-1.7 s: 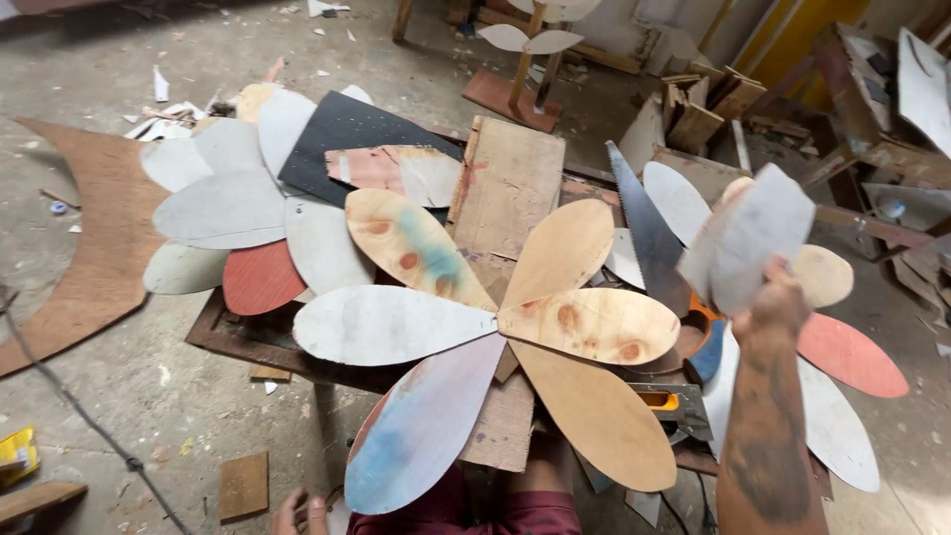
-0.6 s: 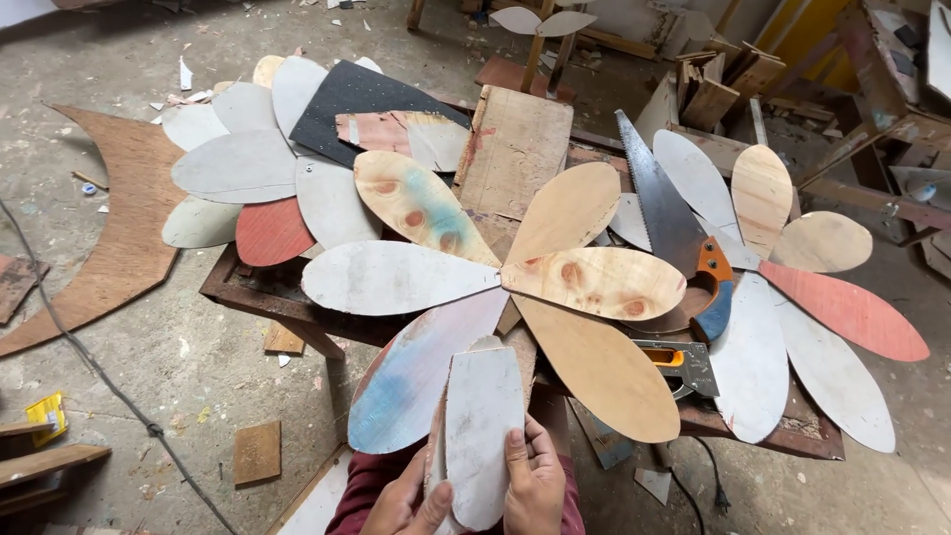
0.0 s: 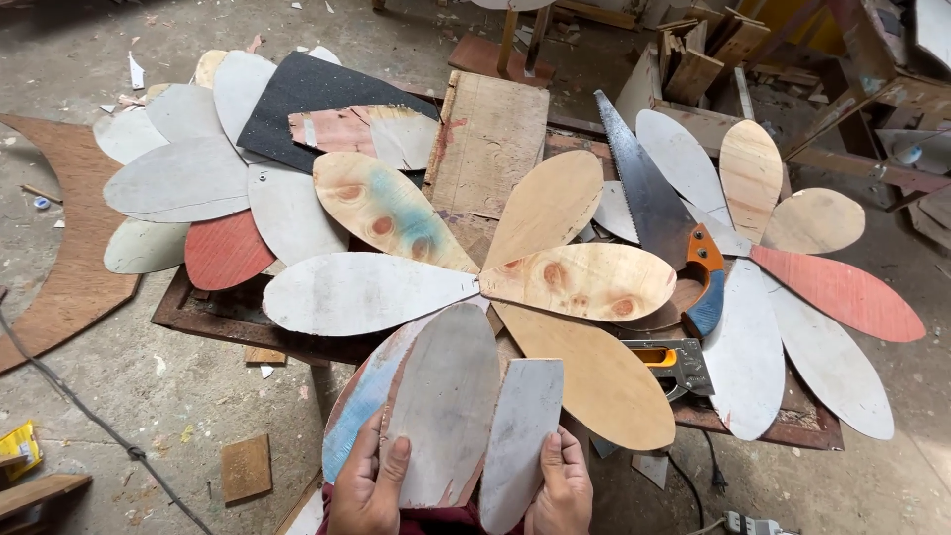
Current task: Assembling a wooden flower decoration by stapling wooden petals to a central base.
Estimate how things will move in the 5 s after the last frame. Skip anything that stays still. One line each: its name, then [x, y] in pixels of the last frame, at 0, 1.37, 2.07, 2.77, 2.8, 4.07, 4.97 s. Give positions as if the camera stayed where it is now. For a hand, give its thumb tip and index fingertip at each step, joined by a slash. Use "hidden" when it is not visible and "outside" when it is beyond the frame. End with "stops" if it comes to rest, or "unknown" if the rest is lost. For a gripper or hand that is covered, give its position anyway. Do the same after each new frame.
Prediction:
white wooden petal with pink-stained edge: [441, 404] [428, 180] [471, 201] [474, 210] stops
white wooden petal with flat end: [522, 443] [563, 462] [566, 458] [557, 456] [556, 454] [554, 465] [592, 370]
left hand: [407, 442]/[401, 404] [408, 225]/[394, 204] [451, 223]/[429, 222] [465, 241]/[446, 215] [466, 245]/[449, 220] [472, 259]/[468, 247] [470, 262]/[472, 237]
right hand: [556, 435]/[549, 426] [571, 461]/[537, 465] [578, 455]/[542, 465] [569, 445]/[537, 455] [569, 445]/[537, 455] [571, 448]/[538, 456] [621, 401]/[635, 371]

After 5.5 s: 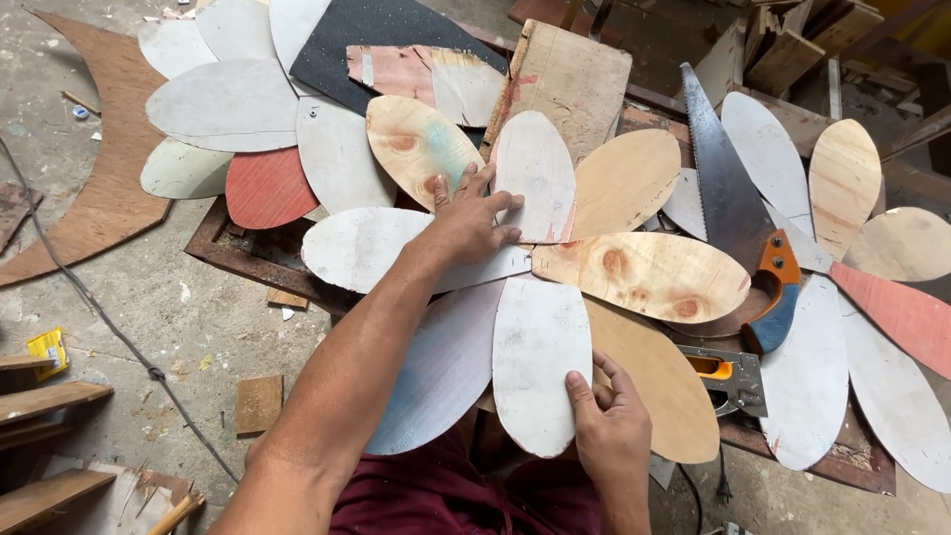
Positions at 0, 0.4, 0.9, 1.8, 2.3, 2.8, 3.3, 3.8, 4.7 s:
white wooden petal with flat end: [541, 366] [672, 351] [563, 382] [533, 371] [528, 371] [531, 369] [530, 356] stops
left hand: [518, 237]/[523, 208] [517, 238]/[523, 210] [515, 239]/[520, 212] [516, 239]/[521, 210] [516, 238]/[522, 210] [517, 238]/[523, 209] [513, 234]/[523, 208] [543, 212]/[521, 183] [541, 215]/[529, 159]
right hand: [572, 381]/[593, 359] [657, 428]/[681, 404] [581, 428]/[603, 386] [561, 368]/[583, 383] [556, 379]/[579, 384] [483, 444]/[560, 371] [473, 422]/[515, 350] stops

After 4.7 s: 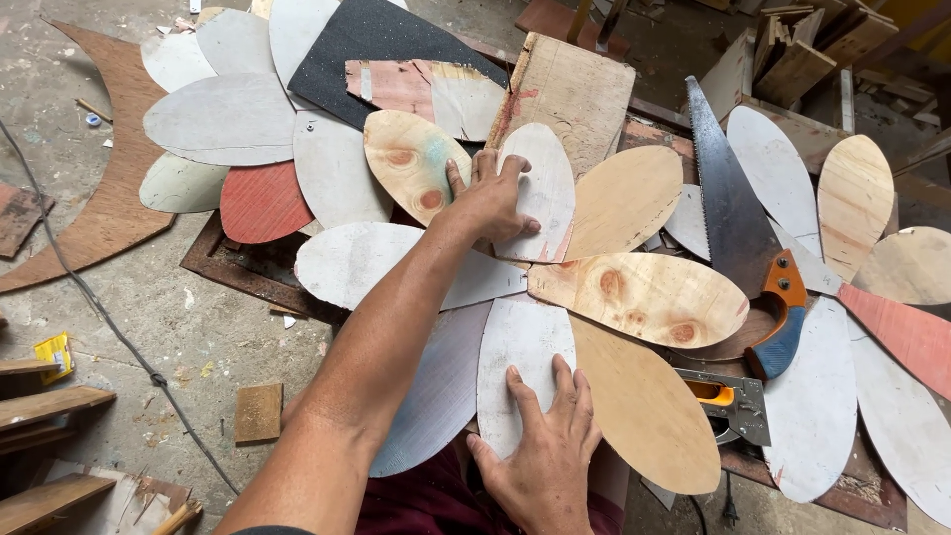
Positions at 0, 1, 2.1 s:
left hand: [537, 230]/[525, 172] [523, 239]/[523, 229] [529, 304]/[527, 235]

